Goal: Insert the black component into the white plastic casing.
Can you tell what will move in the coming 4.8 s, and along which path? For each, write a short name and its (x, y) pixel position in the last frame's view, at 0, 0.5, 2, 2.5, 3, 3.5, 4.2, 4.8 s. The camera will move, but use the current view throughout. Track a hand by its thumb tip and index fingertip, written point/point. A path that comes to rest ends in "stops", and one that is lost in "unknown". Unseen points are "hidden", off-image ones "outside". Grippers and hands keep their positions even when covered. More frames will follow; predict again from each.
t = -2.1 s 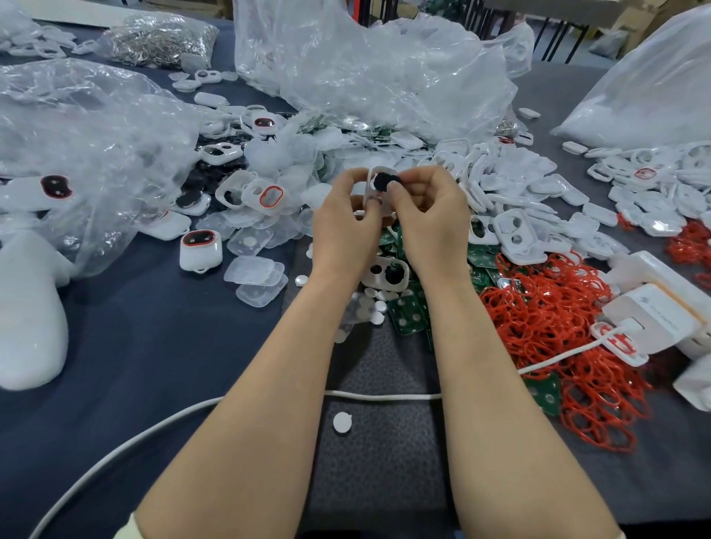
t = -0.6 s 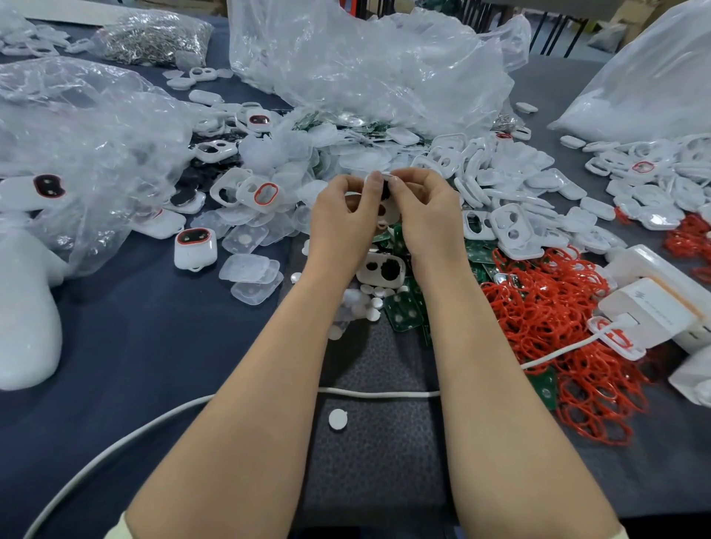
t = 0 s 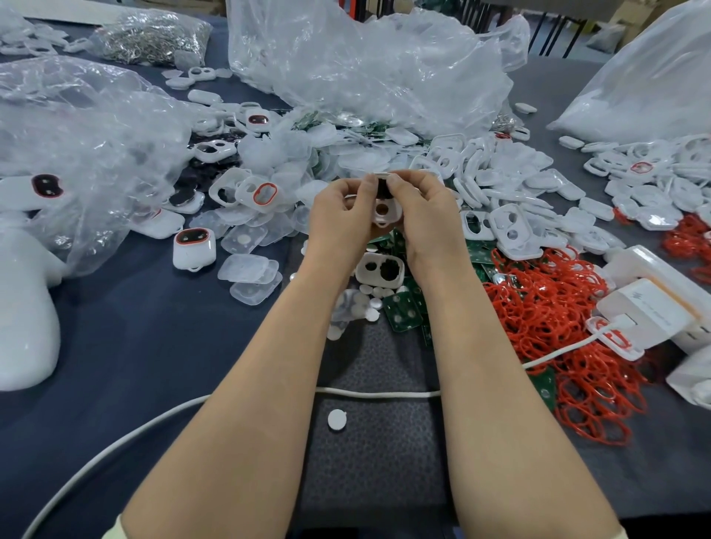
white plastic casing with red trim: (383, 201) (376, 201) (366, 191) (365, 193) (380, 197) (382, 189) (355, 190) (390, 187)
black oval component: (383, 188) (374, 190) (370, 180) (379, 179) (380, 187) (378, 183) (359, 181) (393, 174)
left hand: (372, 174)/(381, 194) (366, 173)/(373, 192) (354, 172)/(366, 168) (350, 177)/(357, 175) (370, 176)/(376, 178) (375, 193)/(377, 179) (352, 179)/(356, 170) (338, 196)/(356, 174)
right hand: (388, 180)/(384, 178) (383, 183)/(381, 165) (378, 186)/(363, 161) (389, 177)/(389, 172) (389, 174)/(397, 177) (387, 175)/(387, 183) (368, 179)/(365, 175) (402, 181)/(393, 178)

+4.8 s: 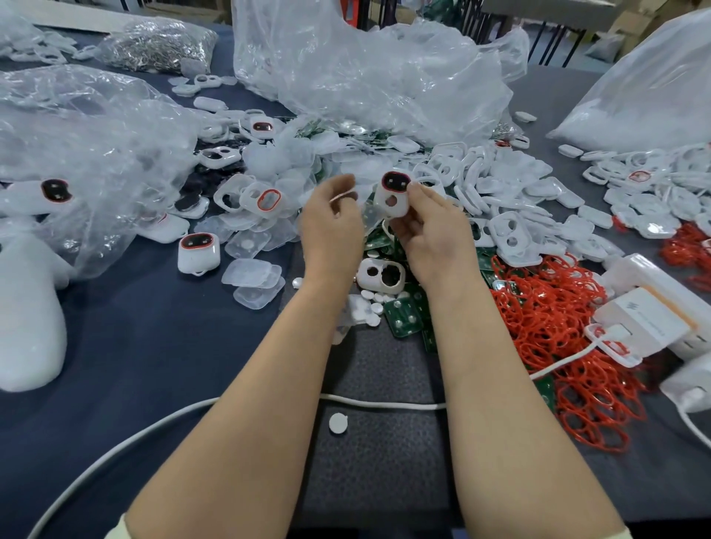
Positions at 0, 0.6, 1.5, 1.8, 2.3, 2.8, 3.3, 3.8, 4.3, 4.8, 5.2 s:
white plastic casing with red trim: (392, 193) (387, 196) (376, 197) (367, 199) (374, 198) (384, 202) (386, 205) (356, 192) (396, 190) (399, 189) (356, 173)
black oval component: (396, 181) (387, 181) (379, 188) (386, 188) (380, 188) (383, 191) (385, 194) (361, 183) (398, 177) (401, 175) (356, 167)
left hand: (342, 202)/(359, 181) (375, 179)/(375, 182) (369, 189)/(379, 198) (359, 190)/(368, 195) (361, 188)/(372, 184) (371, 189)/(387, 188) (375, 188)/(385, 195) (352, 187)/(363, 180) (363, 204)/(374, 171) (364, 194)/(382, 171) (360, 176)/(371, 183)
right hand: (404, 187)/(395, 185) (396, 185)/(387, 185) (378, 199)/(375, 177) (382, 190)/(394, 174) (390, 183)/(392, 183) (389, 184)/(393, 187) (386, 188)/(387, 198) (367, 180)/(367, 180) (406, 185)/(397, 183) (407, 181)/(400, 182) (370, 181)/(358, 171)

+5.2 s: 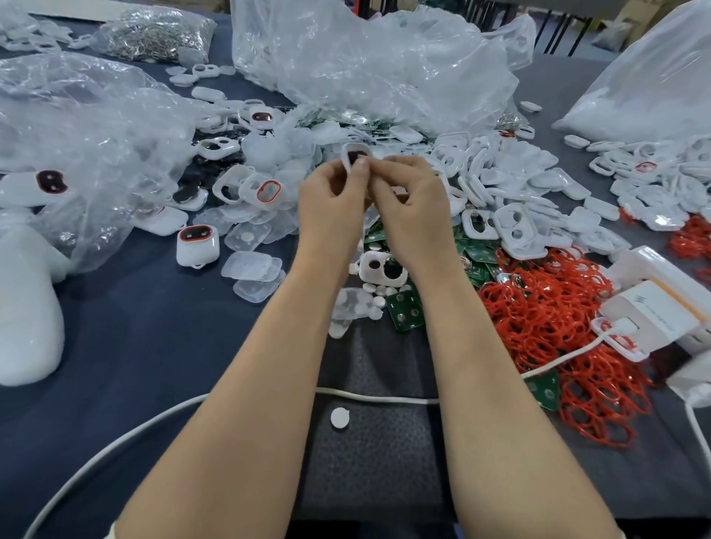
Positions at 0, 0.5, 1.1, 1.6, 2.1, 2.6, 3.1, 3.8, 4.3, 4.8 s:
white plastic casing with red trim: (358, 163) (275, 164) (336, 183) (357, 187) (359, 186) (370, 183) (381, 194) (384, 189) stops
black oval component: (358, 157) (271, 156) (333, 174) (351, 180) (353, 178) (369, 175) (380, 186) (383, 182) (385, 179) (386, 176)
small white round button: hidden hidden (380, 179) (390, 186) (385, 183) (377, 192) (382, 205) hidden hidden hidden
left hand: (362, 167)/(372, 174) (271, 162)/(267, 152) (335, 178)/(336, 171) (347, 185)/(346, 177) (352, 175)/(348, 175) (355, 174)/(364, 174) (364, 180)/(376, 178) (380, 194)/(378, 183) (383, 202)/(382, 178) (386, 196)/(389, 180)
right hand: (372, 172)/(360, 162) (299, 272)/(304, 275) (381, 183)/(381, 178) (393, 187)/(386, 169) (387, 182)/(389, 181) (377, 187)/(387, 183) (378, 203)/(395, 198) (388, 198)/(392, 197) (388, 195)/(393, 193) (388, 189)/(392, 191)

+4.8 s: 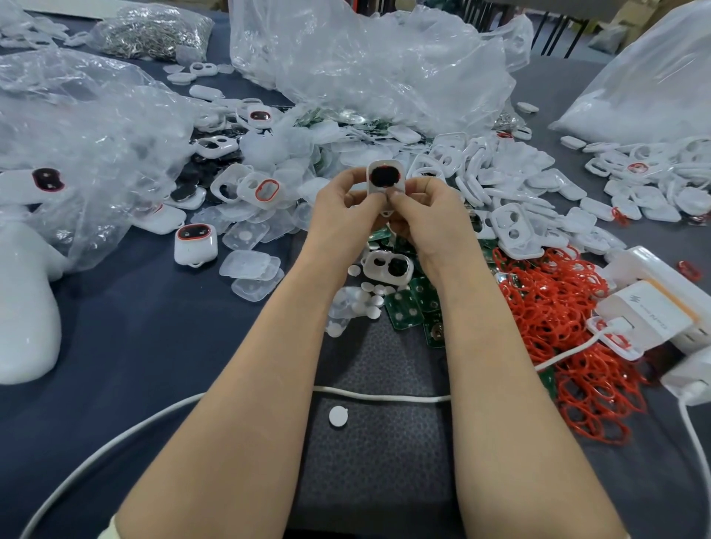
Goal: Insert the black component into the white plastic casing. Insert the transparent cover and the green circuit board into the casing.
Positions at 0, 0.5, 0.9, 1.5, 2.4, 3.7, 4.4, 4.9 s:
white plastic casing with red trim: (386, 184) (381, 186) (380, 187) (382, 177) (381, 182) (290, 143) (309, 174) (335, 189)
black oval component: (384, 176) (380, 177) (378, 180) (382, 167) (379, 173) (284, 135) (305, 168) (330, 181)
small white round button: hidden hidden hidden hidden hidden hidden (326, 189) (371, 172)
left hand: (384, 195)/(387, 179) (379, 193)/(378, 182) (377, 195)/(379, 183) (385, 187)/(381, 177) (375, 193)/(379, 183) (285, 139)/(282, 132) (310, 169)/(304, 171) (331, 188)/(327, 182)
right hand: (386, 189)/(390, 191) (387, 190)/(385, 190) (383, 190)/(386, 190) (386, 188)/(375, 184) (383, 190)/(380, 189) (283, 249)/(285, 239) (323, 191)/(326, 176) (370, 172)/(367, 177)

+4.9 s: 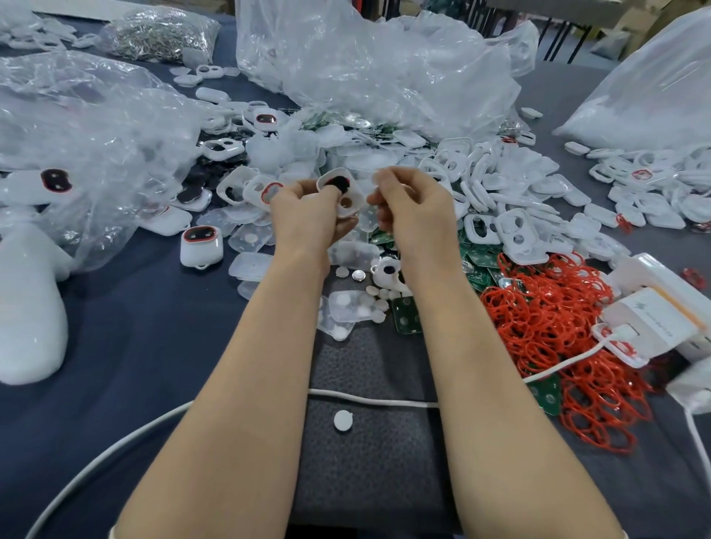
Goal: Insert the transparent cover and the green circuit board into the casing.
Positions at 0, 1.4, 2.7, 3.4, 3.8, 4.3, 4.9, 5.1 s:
white plastic casing with red trim: (341, 192) (365, 183) (339, 163) (294, 142) (370, 200) stops
black oval component: (337, 184) (365, 174) (335, 156) (290, 134) (367, 192) stops
transparent cover: (252, 267) (252, 267) (252, 267) (318, 218) (400, 185) (394, 188) (401, 183) (389, 192)
small white round button: (378, 177) (368, 196) (347, 174) (302, 154) (377, 210) (379, 214) (377, 214) hidden
left hand: (337, 191)/(334, 185) (352, 171)/(360, 172) (345, 175)/(332, 154) (297, 148)/(292, 132) (363, 207)/(364, 189) (364, 209)/(370, 190) (354, 188)/(371, 188) (352, 186)/(372, 188)
right hand: (377, 176)/(374, 181) (372, 191)/(370, 189) (381, 170)/(376, 180) (314, 227)/(319, 207) (398, 184)/(404, 179) (415, 200)/(393, 178) (407, 191)/(415, 170) (400, 183)/(402, 179)

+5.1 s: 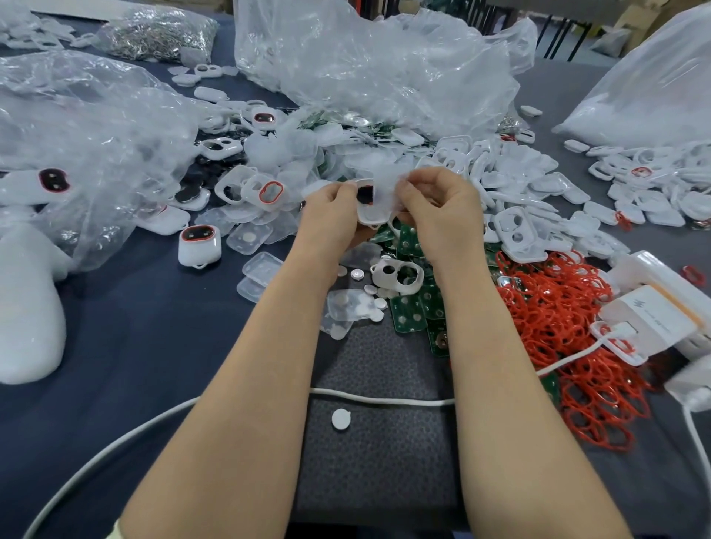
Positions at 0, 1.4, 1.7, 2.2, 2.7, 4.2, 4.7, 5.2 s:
white plastic casing with red trim: (371, 202) (369, 202) (361, 200) (362, 197) (362, 196) (367, 246) stops
transparent cover: (387, 190) (369, 202) (361, 200) (362, 197) (362, 196) (367, 245) stops
green circuit board: hidden hidden hidden (411, 238) (410, 219) (383, 182) (393, 187) (391, 189)
left hand: (350, 185)/(370, 187) (365, 197)/(363, 188) (356, 194)/(358, 183) (356, 188)/(355, 185) (355, 194)/(355, 182) (377, 182)/(375, 188) (377, 173)/(389, 185) (374, 176)/(391, 187)
right hand: (398, 182)/(400, 177) (387, 192)/(387, 198) (383, 268)/(396, 261) (420, 240)/(422, 237) (410, 211)/(425, 202) (410, 188)/(401, 175) (408, 188)/(405, 187) (385, 190)/(381, 184)

